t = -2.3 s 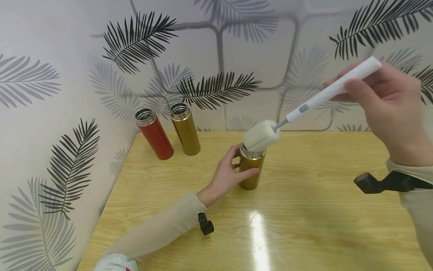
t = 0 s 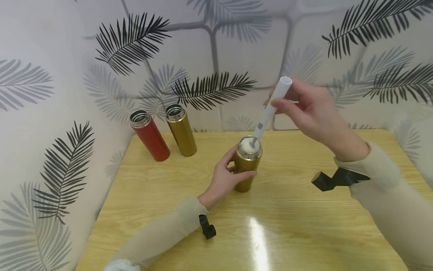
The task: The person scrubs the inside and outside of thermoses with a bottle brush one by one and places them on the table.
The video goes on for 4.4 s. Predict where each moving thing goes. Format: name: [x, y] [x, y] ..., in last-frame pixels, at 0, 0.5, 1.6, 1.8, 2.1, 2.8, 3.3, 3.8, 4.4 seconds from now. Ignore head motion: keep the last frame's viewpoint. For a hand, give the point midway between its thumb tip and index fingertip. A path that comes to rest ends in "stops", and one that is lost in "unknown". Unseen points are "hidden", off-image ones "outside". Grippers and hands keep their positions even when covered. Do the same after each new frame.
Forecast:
gold thermos: [246, 166] [235, 151] [242, 153] [238, 154] [234, 155] [229, 157] [228, 156] [229, 156] [231, 154]
white bottle brush with sponge head: [262, 124] [273, 121] [264, 144] [262, 145] [270, 141] [284, 136] [283, 137] [289, 134] [300, 131]
left hand: [247, 155] [239, 149] [249, 151] [246, 151] [242, 152] [238, 155] [237, 154] [238, 154] [240, 153]
right hand: [270, 104] [288, 105] [276, 136] [280, 134] [290, 129] [307, 126] [306, 126] [313, 123] [324, 120]

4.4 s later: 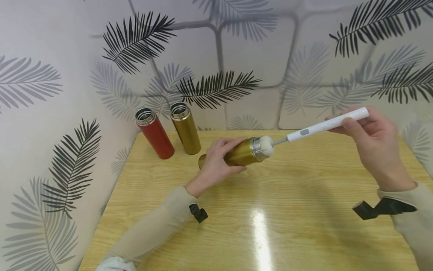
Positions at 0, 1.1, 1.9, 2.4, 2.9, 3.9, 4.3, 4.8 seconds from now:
gold thermos: [236, 154] [234, 153] [229, 150] [231, 154] [233, 153] [231, 146] [233, 149] [239, 153]
white bottle brush with sponge head: [306, 131] [317, 129] [338, 116] [319, 119] [319, 119] [326, 131] [324, 126] [327, 114]
left hand: [245, 152] [243, 152] [237, 148] [239, 151] [240, 152] [238, 144] [241, 148] [245, 151]
right hand: [331, 120] [343, 118] [368, 107] [347, 111] [346, 112] [351, 119] [350, 114] [355, 108]

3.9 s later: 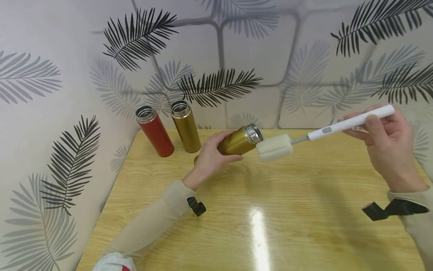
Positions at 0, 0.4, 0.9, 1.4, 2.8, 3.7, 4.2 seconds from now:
gold thermos: [231, 145] [233, 148] [239, 152] [235, 145] [240, 150] [241, 150] [244, 151]
white bottle brush with sponge head: [327, 130] [325, 125] [329, 113] [333, 120] [321, 118] [304, 132] [301, 133]
left hand: [239, 143] [242, 146] [246, 150] [241, 139] [237, 137] stops
right hand: [352, 117] [352, 113] [356, 106] [359, 111] [353, 118] [319, 136] [313, 141]

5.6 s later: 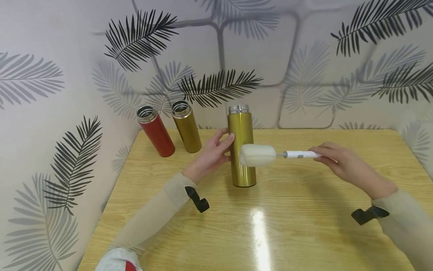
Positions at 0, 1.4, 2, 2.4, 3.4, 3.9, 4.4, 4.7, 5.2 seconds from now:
gold thermos: [242, 145] [238, 139] [243, 143] [247, 151] [242, 143] [235, 133] [245, 145] [247, 152] [247, 150]
white bottle brush with sponge head: [292, 154] [292, 160] [293, 155] [296, 143] [293, 151] [292, 164] [296, 150] [297, 142] [298, 140]
left hand: [234, 132] [231, 130] [235, 133] [240, 141] [237, 136] [229, 128] [238, 138] [243, 144] [243, 144]
right hand: [305, 154] [304, 160] [306, 156] [307, 146] [305, 154] [303, 162] [307, 152] [308, 146] [309, 147]

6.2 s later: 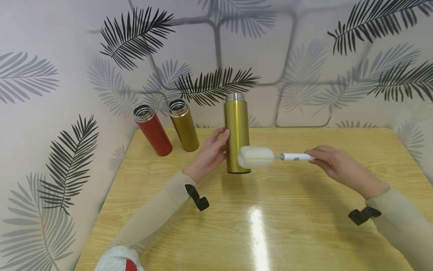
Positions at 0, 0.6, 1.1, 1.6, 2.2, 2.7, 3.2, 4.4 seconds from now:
gold thermos: [237, 133] [243, 150] [244, 148] [239, 137] [241, 139] [243, 146] [240, 140] [225, 126]
white bottle brush with sponge head: [290, 157] [296, 140] [294, 138] [289, 157] [293, 147] [299, 133] [292, 149] [290, 159]
left hand: [230, 131] [241, 144] [240, 141] [235, 136] [234, 136] [240, 143] [236, 139] [227, 128]
right hand: [301, 157] [307, 144] [306, 145] [299, 158] [303, 150] [308, 140] [301, 153] [305, 160]

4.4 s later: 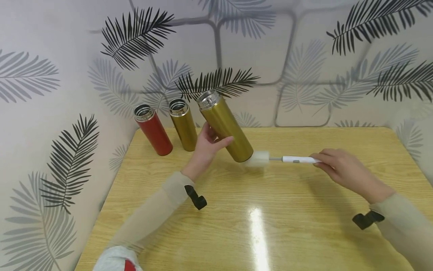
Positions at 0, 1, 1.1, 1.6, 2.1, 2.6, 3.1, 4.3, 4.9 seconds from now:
gold thermos: [225, 126] [234, 132] [236, 132] [232, 131] [225, 126] [217, 126] stops
white bottle brush with sponge head: [290, 159] [284, 155] [281, 156] [283, 157] [280, 163] [294, 161] [299, 162] [333, 169] [380, 170]
left hand: [227, 128] [235, 133] [236, 134] [234, 133] [227, 129] [220, 128] [219, 127] [219, 155] [216, 165]
right hand: [305, 160] [299, 155] [297, 156] [298, 157] [295, 162] [308, 163] [312, 166] [345, 177] [388, 184]

